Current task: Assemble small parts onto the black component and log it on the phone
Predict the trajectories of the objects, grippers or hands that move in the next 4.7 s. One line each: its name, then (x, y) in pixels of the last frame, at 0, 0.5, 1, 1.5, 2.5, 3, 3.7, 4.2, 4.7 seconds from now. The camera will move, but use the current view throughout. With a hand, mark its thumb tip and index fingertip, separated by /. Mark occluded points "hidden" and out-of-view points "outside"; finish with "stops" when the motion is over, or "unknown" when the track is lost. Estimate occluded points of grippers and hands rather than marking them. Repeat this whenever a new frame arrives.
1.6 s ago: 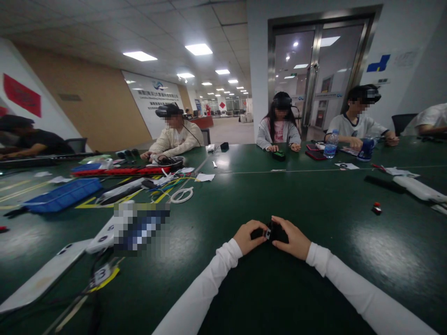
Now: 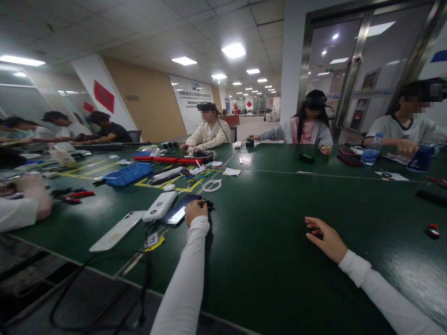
black plastic component: (207, 205) (208, 205) (208, 205) (208, 204) (278, 219) (303, 233) (305, 230) stops
left hand: (206, 203)/(202, 203) (207, 203)/(204, 202) (207, 203)/(204, 203) (207, 203)/(203, 200) (279, 223)/(282, 218) (296, 230)/(300, 226) (295, 230)/(299, 223) stops
right hand: (310, 234)/(306, 219) (309, 235)/(306, 219) (309, 235)/(306, 220) (310, 235)/(306, 221) (301, 242)/(298, 219) (297, 242)/(298, 215) (300, 241)/(302, 210) (303, 240)/(301, 210) (304, 239)/(301, 211)

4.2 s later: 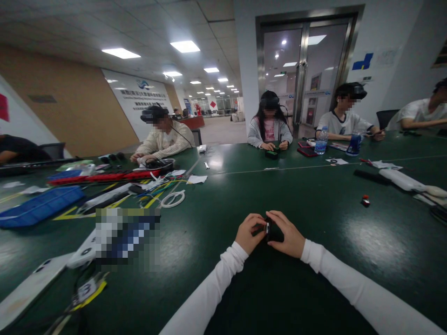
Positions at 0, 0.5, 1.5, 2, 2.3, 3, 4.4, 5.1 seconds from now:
black plastic component: (274, 231) (274, 230) (273, 230) (272, 233) (271, 233) (255, 227) (163, 232) (166, 230)
small silver metal part: (267, 228) (265, 228) (257, 222) (254, 218) (252, 216) (257, 222) hidden hidden
left hand: (266, 233)/(268, 226) (264, 233)/(266, 226) (259, 227)/(257, 220) (256, 224)/(253, 218) (255, 223)/(251, 216) (258, 231)/(255, 224) (159, 228)/(155, 228) (162, 227)/(159, 227)
right hand: (273, 243)/(267, 213) (273, 242)/(267, 214) (275, 241)/(268, 213) (272, 246)/(267, 215) (273, 246)/(267, 217) (280, 226)/(276, 211) (280, 230)/(275, 221) (280, 230)/(274, 222)

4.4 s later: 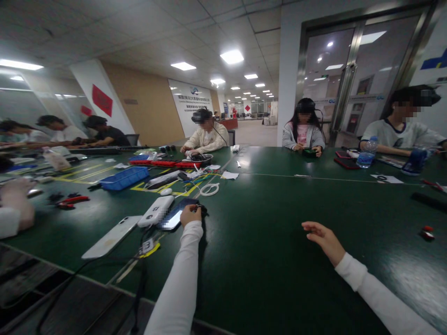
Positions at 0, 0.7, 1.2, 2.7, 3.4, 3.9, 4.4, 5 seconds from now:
black plastic component: (201, 211) (203, 210) (248, 214) (299, 231) stops
left hand: (199, 208)/(196, 207) (201, 207)/(199, 206) (249, 215)/(252, 211) (294, 233)/(295, 228) (295, 237)/(296, 231) (295, 235)/(291, 228) (295, 235)/(292, 228) (294, 239)/(299, 225)
right hand: (309, 235)/(304, 224) (309, 235)/(303, 225) (303, 240)/(298, 226) (296, 246)/(298, 215) stops

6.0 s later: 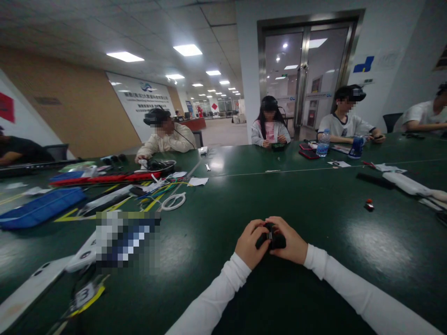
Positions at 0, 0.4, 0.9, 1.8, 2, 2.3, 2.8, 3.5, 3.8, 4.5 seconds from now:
black plastic component: (274, 237) (274, 239) (274, 240) (271, 240) (273, 242) (273, 242) (269, 240) (167, 234) stops
small silver metal part: (270, 235) (269, 236) (269, 236) (247, 216) (236, 213) (230, 213) (267, 239) hidden hidden hidden
left hand: (266, 242)/(271, 235) (266, 242)/(270, 236) (268, 244)/(271, 234) (247, 222)/(246, 216) (236, 217)/(234, 213) (232, 217)/(230, 213) (265, 247)/(268, 240) (167, 227)/(163, 227) (162, 228)/(157, 228) (164, 231)/(162, 228)
right hand: (273, 253)/(267, 222) (273, 254)/(266, 221) (274, 257)/(268, 220) (275, 257)/(268, 222) (274, 257)/(268, 222) (275, 256)/(268, 223) (274, 245)/(270, 220) stops

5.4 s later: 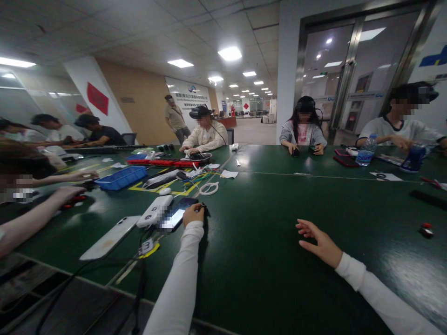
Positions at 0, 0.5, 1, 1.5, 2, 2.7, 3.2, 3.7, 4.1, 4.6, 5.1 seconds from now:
black plastic component: (204, 210) (204, 210) (207, 210) (263, 219) (301, 232) (305, 233) (304, 228) (304, 228) (306, 231) (306, 231) (302, 227)
small silver metal part: hidden hidden hidden hidden hidden (301, 229) (301, 226) (303, 225) (302, 228) (300, 227) (284, 210)
left hand: (203, 208)/(201, 205) (203, 208)/(200, 204) (206, 208)/(205, 205) (265, 220)/(269, 215) (296, 234)/(300, 228) (298, 234)/(302, 230) (298, 232)/(301, 218) (300, 234)/(303, 222) (299, 233)/(304, 225) (298, 232)/(303, 227) (285, 214)/(282, 210)
right hand: (302, 241)/(299, 220) (303, 242)/(298, 221) (302, 242)/(298, 221) (300, 243)/(296, 220) (299, 242)/(297, 217) (304, 247)/(299, 215) (304, 241)/(302, 211) (306, 239)/(302, 211) (306, 242)/(299, 213) (306, 243)/(299, 214) (305, 241)/(303, 211)

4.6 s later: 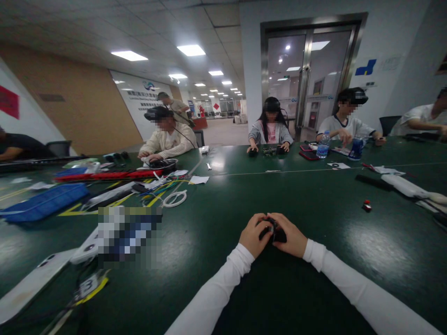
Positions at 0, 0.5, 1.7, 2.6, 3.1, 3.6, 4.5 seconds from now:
black plastic component: (277, 232) (273, 228) (220, 214) (162, 232) stops
small silver metal part: (271, 229) (256, 214) hidden hidden hidden hidden hidden
left hand: (269, 233)/(273, 228) (256, 218)/(254, 214) (218, 217)/(219, 212) (155, 230)/(151, 232) (160, 229)/(155, 231) (161, 228)/(155, 231) (163, 227)/(159, 227)

